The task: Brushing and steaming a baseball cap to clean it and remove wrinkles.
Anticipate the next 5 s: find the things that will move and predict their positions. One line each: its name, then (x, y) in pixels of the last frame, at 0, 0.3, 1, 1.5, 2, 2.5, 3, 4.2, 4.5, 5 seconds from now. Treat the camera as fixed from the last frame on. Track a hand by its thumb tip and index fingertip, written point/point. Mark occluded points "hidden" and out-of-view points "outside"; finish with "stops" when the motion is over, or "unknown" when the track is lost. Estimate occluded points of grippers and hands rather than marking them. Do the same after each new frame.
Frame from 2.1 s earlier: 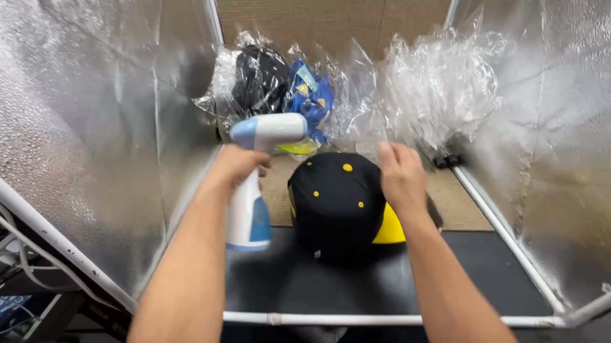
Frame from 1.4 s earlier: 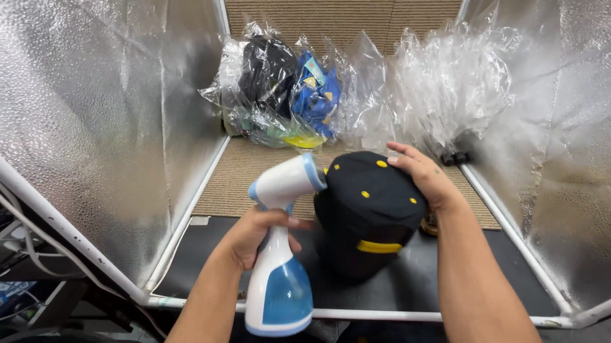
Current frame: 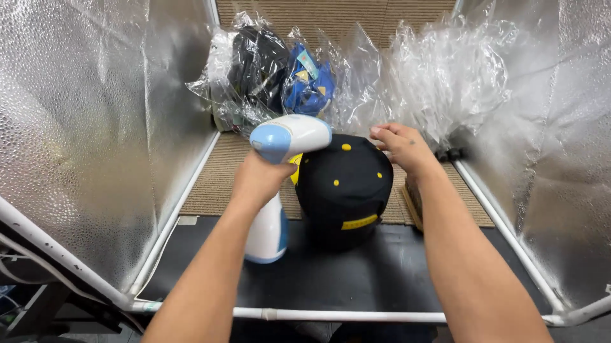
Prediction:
white and blue handheld steamer: (271, 186) (239, 184) (266, 172) (313, 166) (276, 152) (246, 213) (266, 247) (246, 166) (258, 161) (236, 165)
black and yellow baseball cap: (344, 186) (344, 179) (361, 192) (353, 193) (345, 194) (344, 182) stops
left hand: (297, 170)/(271, 150) (279, 181)/(260, 163) (312, 159)/(313, 159) (353, 166)/(352, 168) (317, 141)/(316, 143) (275, 207)/(257, 190) (288, 198)/(278, 226) (290, 179)/(271, 156) (297, 161)/(280, 147) (269, 174)/(256, 154)
right hand: (373, 131)/(373, 131) (345, 132)/(348, 133) (355, 127)/(344, 127) (354, 130)/(348, 130) (359, 131)/(349, 132) (357, 131)/(346, 134) stops

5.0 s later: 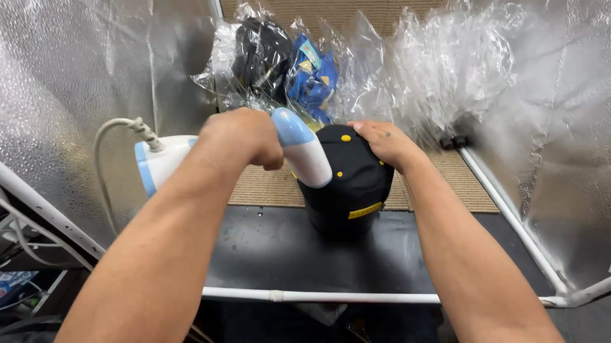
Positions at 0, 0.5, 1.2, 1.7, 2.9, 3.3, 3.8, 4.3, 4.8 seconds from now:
white and blue handheld steamer: (239, 154) (259, 156) (263, 221) (249, 215) (238, 205) (250, 200) (259, 163) (244, 170) (257, 165)
left hand: (271, 163)/(257, 144) (289, 151)/(277, 141) (282, 218)/(282, 207) (271, 211)/(272, 209) (244, 212)/(246, 196) (280, 202)/(260, 185) (299, 162)/(284, 155) (284, 170)/(266, 158) (277, 156)/(254, 142)
right hand: (355, 123)/(346, 124) (353, 124)/(345, 124) (354, 125)/(347, 125) (356, 123)/(350, 127) (354, 124)/(346, 125) (353, 126)/(346, 126) (353, 125)/(345, 127) (354, 127)/(345, 128) (364, 127)/(359, 130)

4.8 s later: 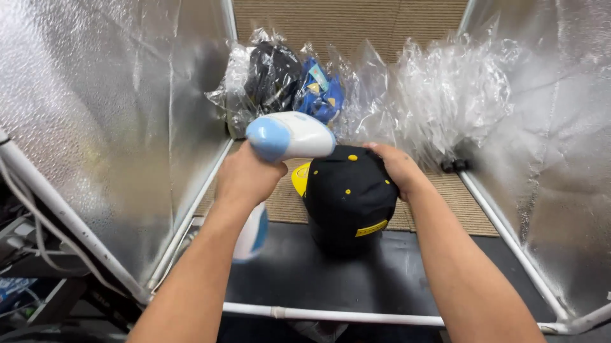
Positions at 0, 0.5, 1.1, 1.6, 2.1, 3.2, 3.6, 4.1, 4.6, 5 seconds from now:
white and blue handheld steamer: (263, 176) (287, 198) (288, 220) (279, 211) (269, 194) (256, 151) (258, 150) (246, 202) (258, 240) (252, 237)
black and yellow baseball cap: (348, 192) (346, 191) (344, 200) (344, 191) (347, 202) stops
left hand: (282, 167)/(261, 154) (310, 181)/(300, 171) (314, 208)/(309, 200) (299, 196)/(288, 184) (294, 181)/(285, 177) (283, 145)/(278, 146) (285, 144)/(279, 141) (282, 191)/(259, 182) (279, 197)/(269, 222) (278, 192)/(265, 222)
right hand: (365, 143)/(360, 145) (378, 171)/(371, 184) (370, 142)/(355, 147) (361, 139)/(359, 141) (355, 150)/(369, 149) (351, 148)/(343, 147) (352, 148)/(345, 147) (351, 147)/(346, 146) (351, 149)/(347, 148) (346, 151)/(341, 150)

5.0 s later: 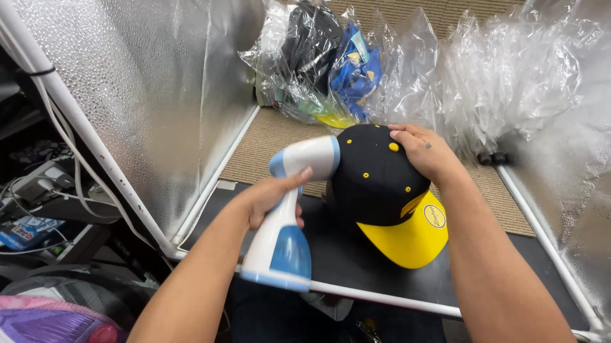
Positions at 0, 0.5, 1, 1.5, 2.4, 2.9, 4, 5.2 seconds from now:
white and blue handheld steamer: (284, 212) (274, 202) (267, 203) (288, 201) (301, 207) (276, 203) (309, 154) (260, 109)
wooden bristle brush: (482, 193) (482, 193) (482, 193) (482, 193) (482, 193) (482, 193) (482, 193) (457, 197)
left hand: (317, 169)/(298, 198) (310, 163)/(294, 192) (311, 164)/(290, 191) (325, 196)/(284, 174) (310, 202)/(310, 202) (277, 209)/(275, 193) (338, 157)/(319, 144) (281, 147)/(249, 136)
right hand: (394, 134)/(385, 132) (394, 135)/(387, 133) (394, 130)/(388, 133) (395, 133)/(388, 132) (395, 132)/(388, 130) (394, 134)/(387, 132) (395, 133)/(388, 133) (440, 215)/(466, 189)

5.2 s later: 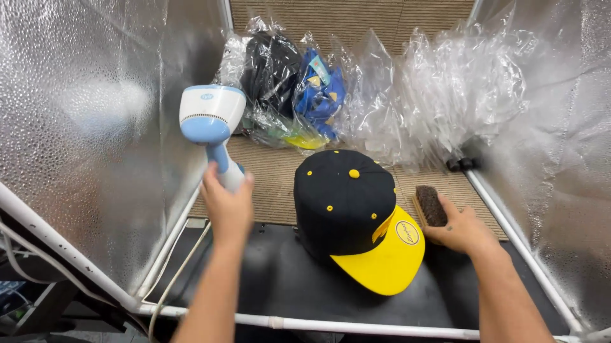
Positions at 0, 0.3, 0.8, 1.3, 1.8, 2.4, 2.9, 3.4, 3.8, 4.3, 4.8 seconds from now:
black and yellow baseball cap: (355, 217) (355, 217) (361, 217) (356, 229) (368, 200) (351, 236) (351, 240) (350, 238) (349, 239) (347, 239) (341, 242)
wooden bristle brush: (431, 209) (434, 207) (445, 187) (306, 174) (256, 259) (287, 209) (310, 162) (339, 165) (361, 161) (385, 169) (414, 199)
left hand: (248, 178)/(215, 170) (344, 268)/(326, 264) (381, 264)/(378, 251) (387, 255)/(380, 247) (380, 264)/(369, 246) (334, 269)/(324, 254) (319, 266)/(316, 259) (314, 264)/(309, 260) (312, 271)/(307, 268) (315, 272)/(307, 268) (312, 276)/(294, 261)
right hand: (417, 228)/(440, 198) (434, 227)/(450, 192) (468, 161)/(436, 164) (326, 189)/(313, 173) (275, 274)/(260, 252) (299, 221)/(309, 216) (309, 161)/(310, 162) (351, 175)/(341, 166) (365, 152)/(358, 150) (391, 157)/(382, 154) (421, 194)/(415, 181)

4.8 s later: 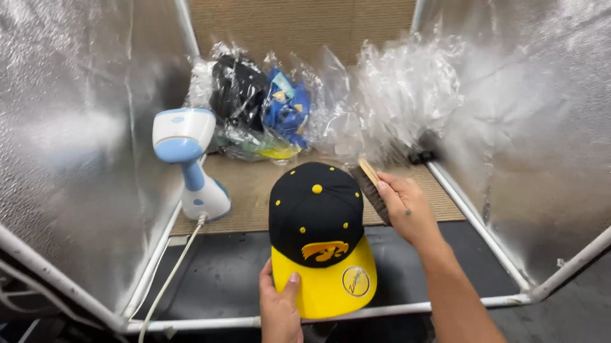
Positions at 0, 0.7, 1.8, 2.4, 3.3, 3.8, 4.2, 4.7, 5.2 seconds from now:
black and yellow baseball cap: (320, 238) (297, 232) (299, 230) (300, 231) (302, 232) (309, 232) (312, 244) (307, 229) (323, 218)
wooden bristle brush: (373, 190) (371, 199) (378, 224) (356, 168) (369, 202) (382, 195) (367, 183) (360, 219) (300, 275)
left hand: (293, 270)/(276, 259) (252, 229)/(249, 218) (251, 227)/(251, 218) (251, 228)/(250, 219) (250, 230)/(250, 222) (248, 243)/(250, 236) (252, 266)/(256, 260) (260, 266)/(260, 259) (284, 266)/(292, 263)
right hand: (383, 186)/(378, 175) (382, 212)/(390, 183) (387, 230)/(387, 211) (368, 166)/(363, 156) (357, 182)/(356, 184) (397, 201)/(395, 185) (380, 192)/(382, 171) (371, 254)/(380, 222) (318, 298)/(311, 276)

